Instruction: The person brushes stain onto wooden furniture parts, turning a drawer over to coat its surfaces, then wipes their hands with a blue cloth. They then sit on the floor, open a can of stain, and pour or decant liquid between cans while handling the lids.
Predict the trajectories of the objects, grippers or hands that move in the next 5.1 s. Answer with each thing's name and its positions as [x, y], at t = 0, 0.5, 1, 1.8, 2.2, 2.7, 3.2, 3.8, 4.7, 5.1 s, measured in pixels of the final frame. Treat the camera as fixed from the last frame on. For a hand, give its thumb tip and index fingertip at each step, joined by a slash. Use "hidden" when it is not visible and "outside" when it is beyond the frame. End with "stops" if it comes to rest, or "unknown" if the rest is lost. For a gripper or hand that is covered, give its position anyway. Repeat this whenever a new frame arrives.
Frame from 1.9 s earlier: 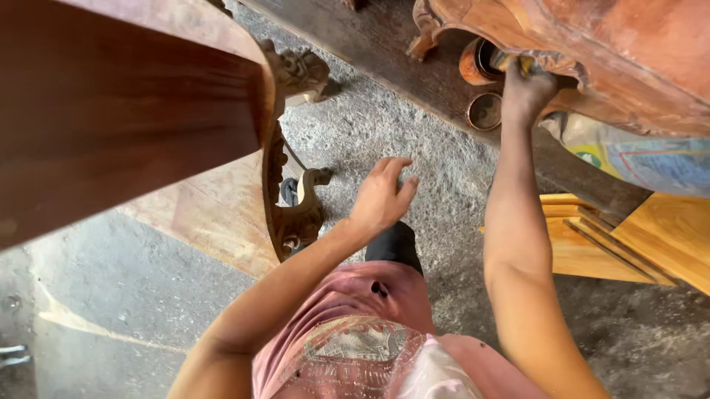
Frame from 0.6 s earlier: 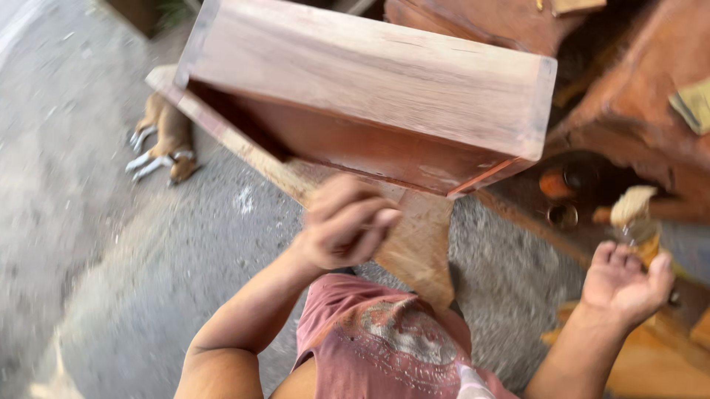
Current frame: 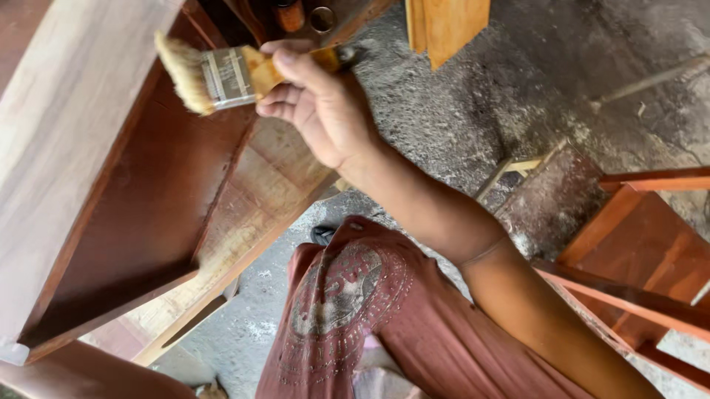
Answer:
wooden drawer: [105, 183] [139, 214] [174, 250] [200, 250] [214, 225] [221, 225] [206, 217] [203, 195] [211, 200] [209, 191]
yellow-handled paintbrush: [253, 73] [316, 200] [215, 250] [293, 140] [161, 304] [94, 359] outside outside [157, 348] outside
left hand: outside/[7, 309] [7, 265]/[21, 256] outside/[66, 276] [29, 292]/[103, 278] [37, 273]/[97, 271] [32, 278]/[96, 272] [19, 276]/[85, 258] [28, 247]/[92, 244] [29, 246]/[87, 243] [33, 239]/[87, 236]
right hand: [284, 59]/[267, 55] [344, 197]/[333, 183] [197, 248]/[195, 241] [280, 150]/[275, 140] [177, 297]/[172, 296] [97, 358]/[88, 349] outside [111, 392]/[95, 390] [128, 338]/[114, 336] outside/[124, 398]

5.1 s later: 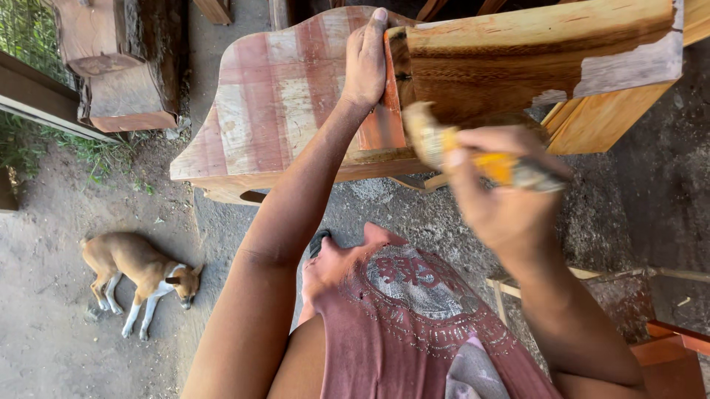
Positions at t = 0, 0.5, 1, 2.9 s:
wooden drawer: [527, 72] [515, 86] [499, 90] [471, 75]
yellow-handled paintbrush: [475, 155] [522, 30] [598, 105] [688, 38]
left hand: [378, 14]/[390, 45] [369, 28]/[381, 62] [354, 32]/[365, 48] [321, 16]/[339, 27]
right hand: [463, 157]/[471, 145] [517, 38]/[518, 32] [581, 109]/[582, 102] [701, 29]/outside

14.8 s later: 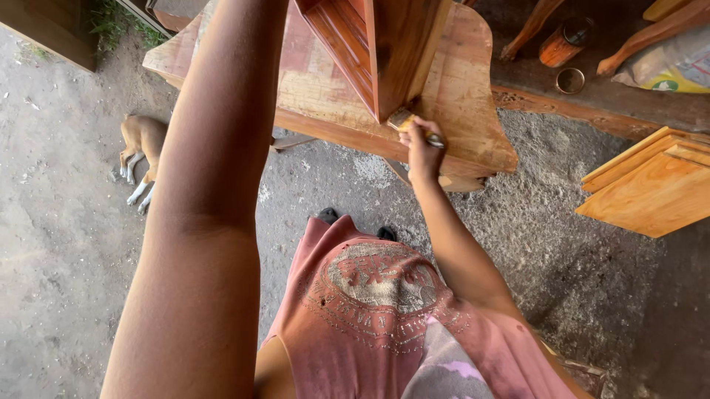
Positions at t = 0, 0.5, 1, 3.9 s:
wooden drawer: hidden [263, 46] [260, 125] [337, 61]
yellow-handled paintbrush: [413, 127] [460, 168] [401, 127] [488, 196]
right hand: [414, 125]/[414, 126] [459, 166]/[462, 159] [394, 134]/[396, 128] [483, 194]/[490, 186]

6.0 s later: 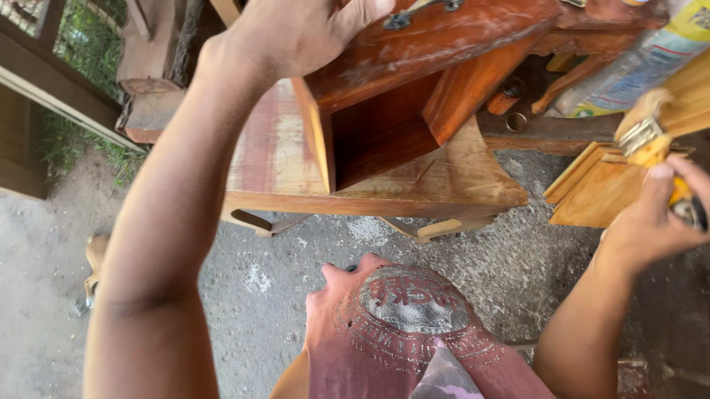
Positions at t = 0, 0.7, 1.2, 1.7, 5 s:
wooden drawer: hidden hidden [418, 122] [414, 128] [404, 95]
yellow-handled paintbrush: [660, 157] [613, 192] [595, 162] [533, 183] [423, 190]
right hand: [655, 167]/[665, 163] [623, 200]/[625, 193] [604, 169]/[602, 163] [537, 186]/[538, 178] [430, 234]/[429, 218]

